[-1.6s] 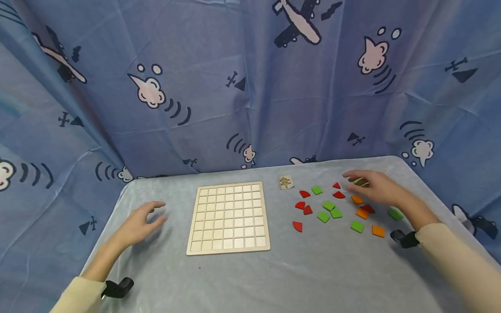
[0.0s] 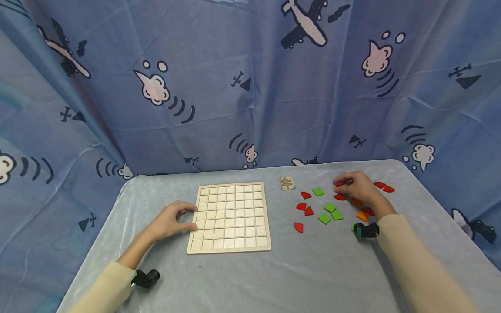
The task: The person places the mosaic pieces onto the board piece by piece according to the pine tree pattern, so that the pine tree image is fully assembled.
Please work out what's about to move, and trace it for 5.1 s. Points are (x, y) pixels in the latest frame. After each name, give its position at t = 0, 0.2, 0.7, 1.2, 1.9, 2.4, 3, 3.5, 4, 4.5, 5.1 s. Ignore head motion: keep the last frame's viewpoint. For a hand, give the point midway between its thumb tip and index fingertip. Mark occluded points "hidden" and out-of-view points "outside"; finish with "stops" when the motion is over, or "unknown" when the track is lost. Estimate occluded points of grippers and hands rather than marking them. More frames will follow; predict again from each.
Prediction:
small red triangle tile: (337, 185) (337, 185) (336, 183) (333, 177) (311, 180) (299, 181) (285, 183) (264, 181) (240, 182) (232, 182) (229, 184)
right hand: (341, 187) (341, 187) (341, 183) (337, 180) (316, 179) (307, 180) (292, 182) (272, 180) (249, 181) (242, 180) (239, 183)

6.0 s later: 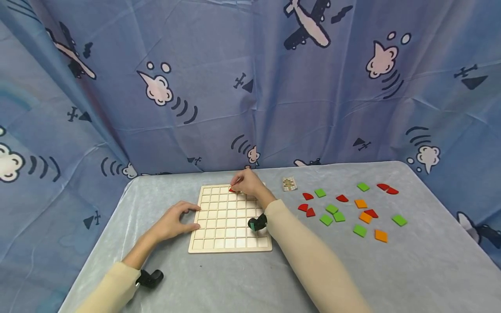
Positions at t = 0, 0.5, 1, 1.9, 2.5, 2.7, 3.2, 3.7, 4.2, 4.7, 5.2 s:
right hand: (240, 187) (240, 188) (240, 188) (256, 171) (284, 173) (293, 175) (316, 180) (322, 184) (328, 186) (326, 189) (322, 191)

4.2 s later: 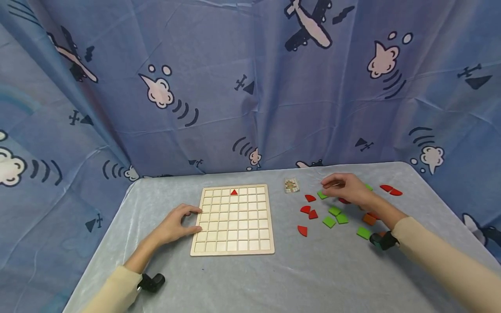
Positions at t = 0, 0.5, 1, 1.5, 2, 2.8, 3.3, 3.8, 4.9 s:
red quarter-circle tile: (310, 197) (310, 197) (310, 197) (310, 197) (310, 198) (310, 191) (307, 185) (296, 181) (277, 191)
right hand: (330, 188) (328, 191) (324, 192) (320, 194) (315, 197) (316, 191) (314, 185) (303, 183) (283, 187)

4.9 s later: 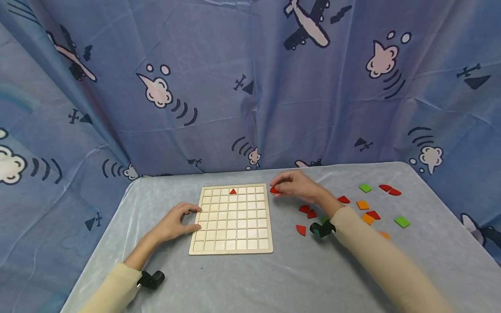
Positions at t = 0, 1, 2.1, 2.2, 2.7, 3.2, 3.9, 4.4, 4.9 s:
red quarter-circle tile: (275, 190) (258, 185) (222, 194) (222, 196) (223, 200) stops
right hand: (281, 186) (264, 185) (231, 192) (231, 193) (229, 196) stops

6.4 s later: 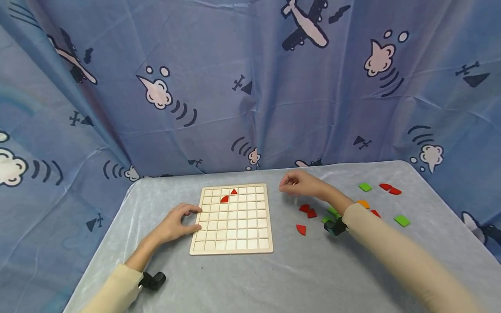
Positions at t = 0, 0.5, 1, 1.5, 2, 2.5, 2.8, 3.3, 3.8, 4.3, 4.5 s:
red quarter-circle tile: (305, 208) (305, 208) (305, 208) (304, 207) (302, 203) (301, 199) (299, 200) (290, 203) (277, 198) (266, 197) (263, 196)
right hand: (288, 189) (308, 200) (307, 208) (307, 209) (306, 206) (306, 202) (303, 202) (295, 205) (283, 200) (269, 198) (266, 199)

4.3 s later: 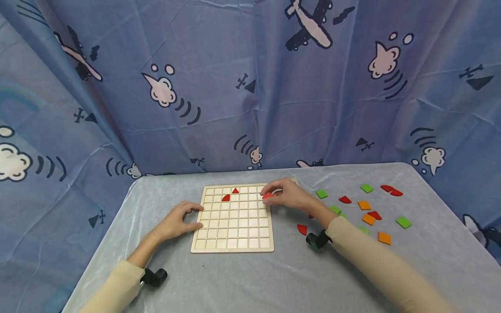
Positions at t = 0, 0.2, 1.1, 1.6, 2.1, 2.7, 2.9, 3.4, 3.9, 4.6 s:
red quarter-circle tile: (268, 197) (265, 195) (252, 193) (245, 195) stops
right hand: (271, 198) (268, 199) (258, 191) (252, 191) (250, 193) (249, 196) (249, 196) (258, 190) (280, 185) (308, 177)

